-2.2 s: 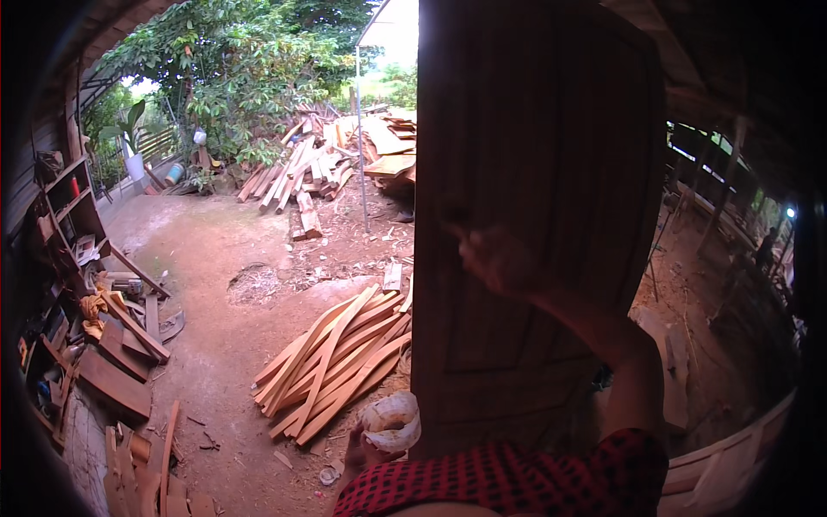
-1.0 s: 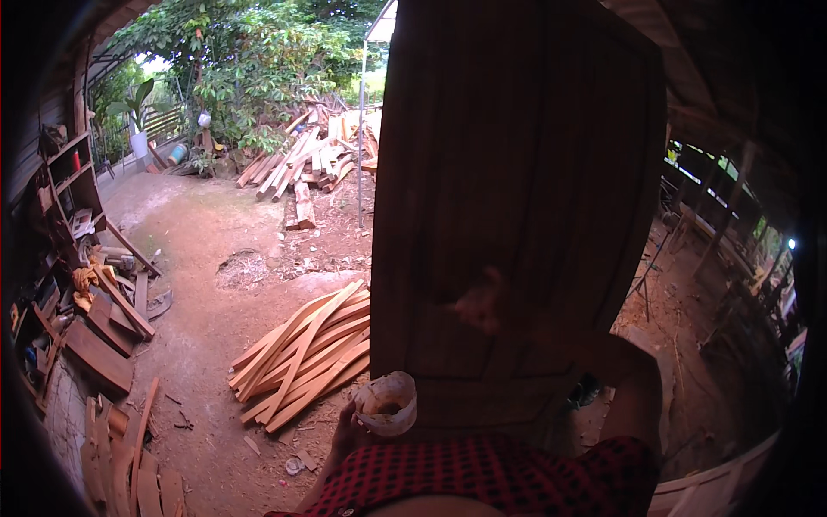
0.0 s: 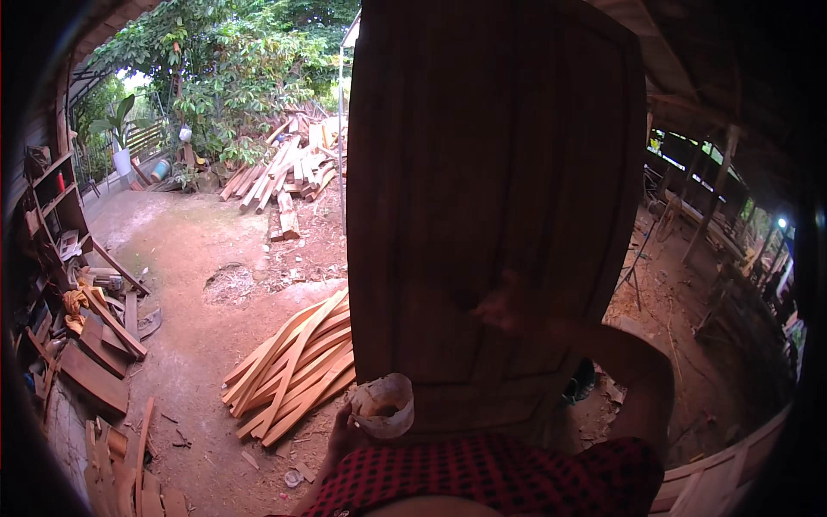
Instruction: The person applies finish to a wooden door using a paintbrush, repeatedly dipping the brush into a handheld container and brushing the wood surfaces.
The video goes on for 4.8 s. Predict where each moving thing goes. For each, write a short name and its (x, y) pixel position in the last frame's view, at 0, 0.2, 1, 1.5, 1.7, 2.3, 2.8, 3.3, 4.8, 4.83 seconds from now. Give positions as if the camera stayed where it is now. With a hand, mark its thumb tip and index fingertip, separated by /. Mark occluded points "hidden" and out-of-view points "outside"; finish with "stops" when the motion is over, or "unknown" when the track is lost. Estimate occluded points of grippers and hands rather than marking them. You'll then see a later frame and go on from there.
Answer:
stained white plastic container: (382, 406) (385, 404) (402, 398) (401, 400) (398, 400) (415, 395) (418, 390) (443, 371) (488, 331) (489, 332)
wooden-handled paintbrush: (473, 310) (507, 185) (516, 291) (578, 43) (562, 109) (581, 134) (594, 150) (589, 215) (647, 99) (647, 108)
left hand: (345, 408)/(359, 401) (347, 407)/(361, 399) (369, 396)/(385, 390) (366, 401)/(382, 393) (363, 400)/(378, 393) (382, 394)/(400, 386) (385, 387)/(404, 380) (402, 364)/(427, 364) (453, 323)/(479, 321) (454, 323)/(480, 323)
right hand: (487, 310)/(481, 306) (524, 175)/(521, 171) (532, 286)/(525, 275) (581, 56)/(579, 44) (573, 128)/(566, 109) (595, 129)/(592, 121) (601, 171)/(595, 152) (604, 213)/(599, 207) (649, 105)/(648, 96) (650, 111)/(649, 102)

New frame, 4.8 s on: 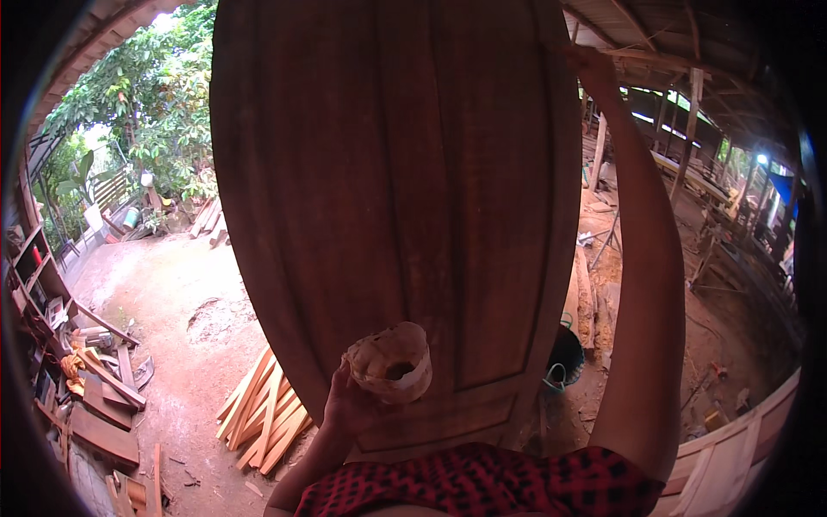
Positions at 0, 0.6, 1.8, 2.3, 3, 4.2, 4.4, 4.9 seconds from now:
stained white plastic container: (390, 363) (410, 357) (302, 399) (284, 418) (267, 442) (263, 433) (263, 434) (270, 434)
wooden-handled paintbrush: (563, 52) (577, 274) outside outside outside (200, 283) (210, 281) (289, 40)
left hand: (344, 360)/(381, 353) (372, 352)/(404, 346) (259, 407)/(285, 387) (244, 431)/(273, 410) (233, 457)/(261, 435) (231, 441)/(256, 425) stops
right hand: (568, 54)/(565, 44) (590, 272)/(587, 269) outside outside outside (213, 288)/(214, 281) (216, 268)/(219, 262) (279, 52)/(283, 39)

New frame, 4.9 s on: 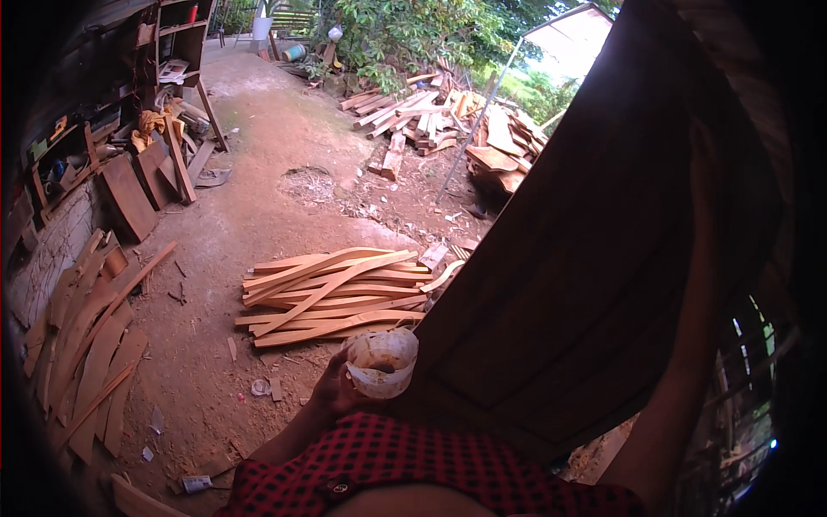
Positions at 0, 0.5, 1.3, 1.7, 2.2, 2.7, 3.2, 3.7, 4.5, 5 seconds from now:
stained white plastic container: (382, 363) (395, 368) (386, 394) (380, 388) (339, 396) (323, 404) (321, 411) (320, 416) (333, 411) (323, 413)
wooden-handled paintbrush: (694, 127) (532, 308) (551, 295) (454, 356) (559, 210) (393, 392) (504, 320) (404, 389) (513, 434) (446, 402)
left hand: (339, 352)/(366, 349) (359, 353)/(386, 353) (347, 385)/(371, 383) (336, 379)/(364, 378) (297, 380)/(328, 381) (284, 390)/(307, 389) (285, 395)/(309, 394) (286, 397)/(309, 397) (301, 393)/(325, 398) (293, 396)/(314, 398)
right hand: (687, 128)/(686, 116) (559, 321)/(557, 313) (556, 335)/(559, 318) (469, 367)/(465, 363) (555, 255)/(556, 239) (400, 409)/(397, 403) (494, 363)/(495, 350) (410, 406)/(412, 396) (515, 446)/(516, 444) (436, 410)/(442, 402)

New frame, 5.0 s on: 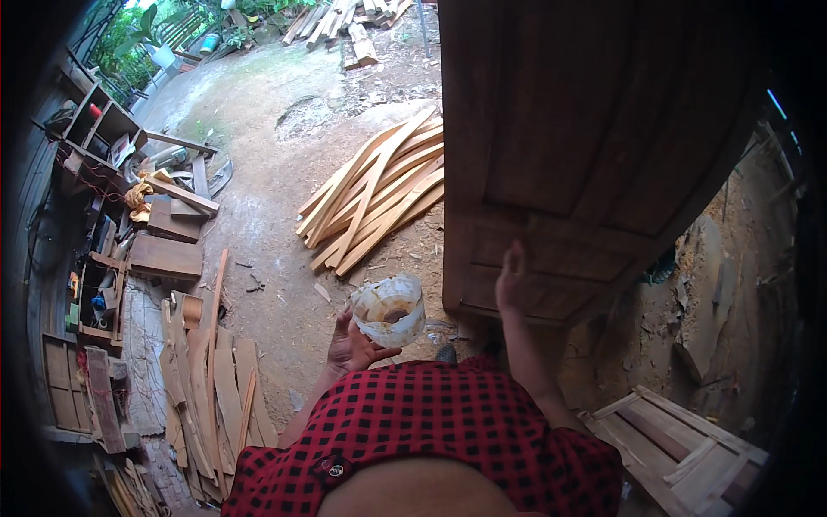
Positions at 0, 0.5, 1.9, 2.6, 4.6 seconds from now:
stained white plastic container: (388, 310) (393, 310) (400, 300) (392, 310) (545, 291)
wooden-handled paintbrush: (518, 243) (554, 249) (610, 222) (562, 246) (671, 170)
left hand: (347, 309)/(377, 299) (352, 306)/(383, 299) (358, 298)/(393, 291) (348, 310)/(383, 300) (511, 288)/(530, 281)
right hand: (511, 256)/(515, 245) (562, 262)/(562, 257) (632, 226)/(635, 221) (579, 248)/(583, 244) (668, 208)/(668, 187)

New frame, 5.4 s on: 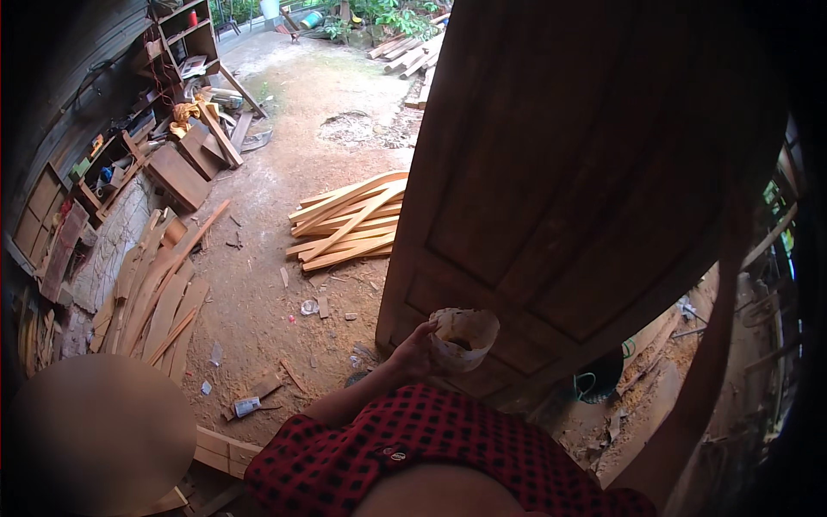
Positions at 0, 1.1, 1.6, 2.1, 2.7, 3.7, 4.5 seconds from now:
stained white plastic container: (463, 339) (471, 344) (462, 345) (430, 338) (418, 340) (394, 337) (391, 365)
wooden-handled paintbrush: hidden (724, 236) (609, 365) (512, 323) (571, 366) (558, 371) (560, 375)
left hand: (434, 323)/(458, 327) (443, 325)/(464, 332) (436, 321)/(455, 338) (408, 312)/(421, 330) (399, 313)/(412, 336) (374, 318)/(386, 331) (373, 347)/(387, 358)
right hand: (733, 223)/(736, 205) (710, 267)/(717, 252) (594, 378)/(600, 371) (502, 340)/(505, 335) (563, 373)/(566, 372) (545, 375)/(548, 372) (554, 385)/(557, 384)

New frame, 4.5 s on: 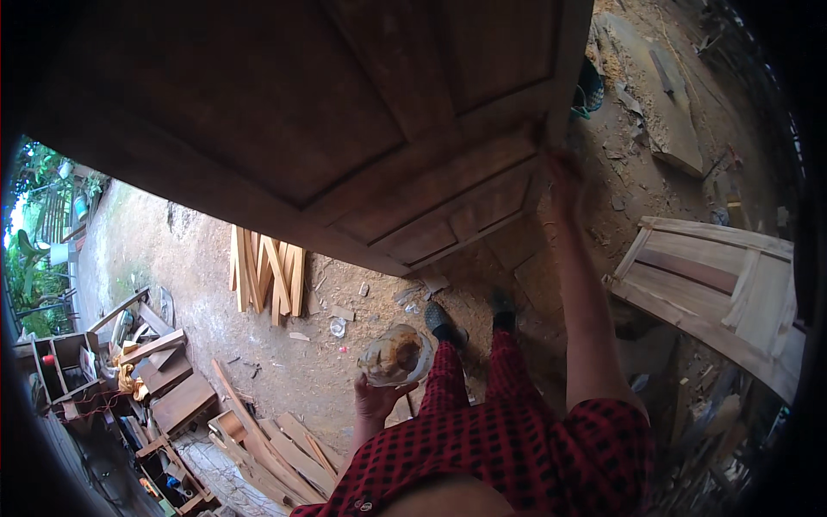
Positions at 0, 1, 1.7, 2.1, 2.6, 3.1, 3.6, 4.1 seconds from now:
stained white plastic container: (394, 357) (423, 362) (440, 359) (440, 363) (432, 374) (427, 382) (428, 385) (451, 380)
wooden-handled paintbrush: (543, 142) (515, 177) (544, 201) (549, 150) (480, 228) (430, 232) (429, 240) (469, 247)
left hand: (359, 376)/(386, 352) (387, 377)/(412, 359) (408, 370)/(424, 350) (409, 371)/(424, 352) (403, 386)/(415, 366) (398, 394)/(412, 374) (400, 395)/(413, 376) (432, 389)/(434, 371)
right hand: (551, 160)/(552, 153) (523, 191)/(521, 186) (560, 200)/(558, 197) (573, 178)/(570, 168) (504, 237)/(499, 231) (422, 252)/(423, 245) (442, 251)/(441, 246) (482, 247)/(481, 244)

